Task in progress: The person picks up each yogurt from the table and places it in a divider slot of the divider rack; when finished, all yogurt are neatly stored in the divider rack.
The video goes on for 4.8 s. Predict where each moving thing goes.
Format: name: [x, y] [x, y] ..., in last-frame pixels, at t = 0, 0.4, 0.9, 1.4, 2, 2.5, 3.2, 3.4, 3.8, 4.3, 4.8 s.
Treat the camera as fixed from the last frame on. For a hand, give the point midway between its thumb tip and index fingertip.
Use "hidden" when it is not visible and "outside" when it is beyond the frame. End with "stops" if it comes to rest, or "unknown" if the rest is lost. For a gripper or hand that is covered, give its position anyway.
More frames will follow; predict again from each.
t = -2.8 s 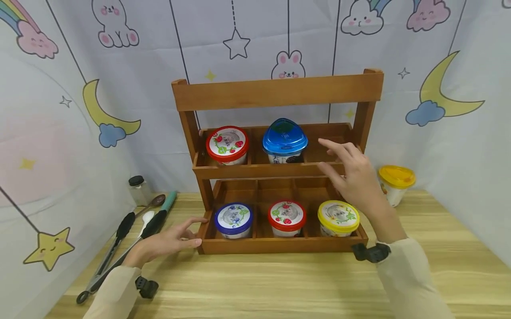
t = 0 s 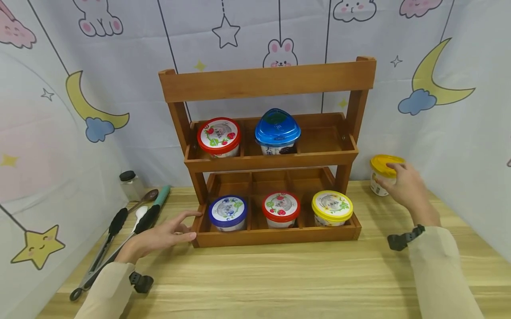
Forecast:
yogurt cup with yellow triangular lid: [385, 174] [388, 174] [391, 174] [376, 174] [375, 174] [375, 177] [380, 169] [383, 164] [390, 152] [395, 143] [390, 130]
right hand: [374, 172] [375, 173] [378, 175] [377, 178] [375, 181] [375, 179] [378, 170] [381, 164] [388, 154] [395, 147] [386, 139]

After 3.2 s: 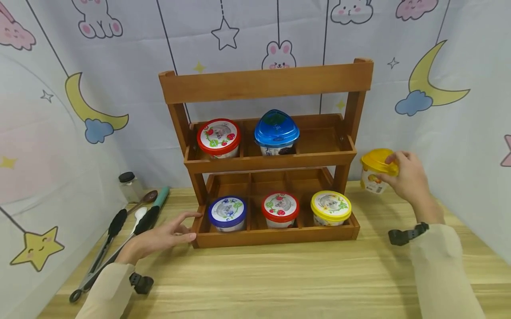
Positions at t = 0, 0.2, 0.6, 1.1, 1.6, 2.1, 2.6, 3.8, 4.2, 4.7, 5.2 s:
yogurt cup with yellow triangular lid: [378, 169] [381, 164] [388, 152] [393, 142] [386, 130] [362, 128] [349, 127] [336, 130] stops
right hand: [376, 170] [379, 165] [385, 154] [392, 147] [383, 139] [366, 145] [350, 146] [337, 144] [335, 141] [337, 139] [343, 138]

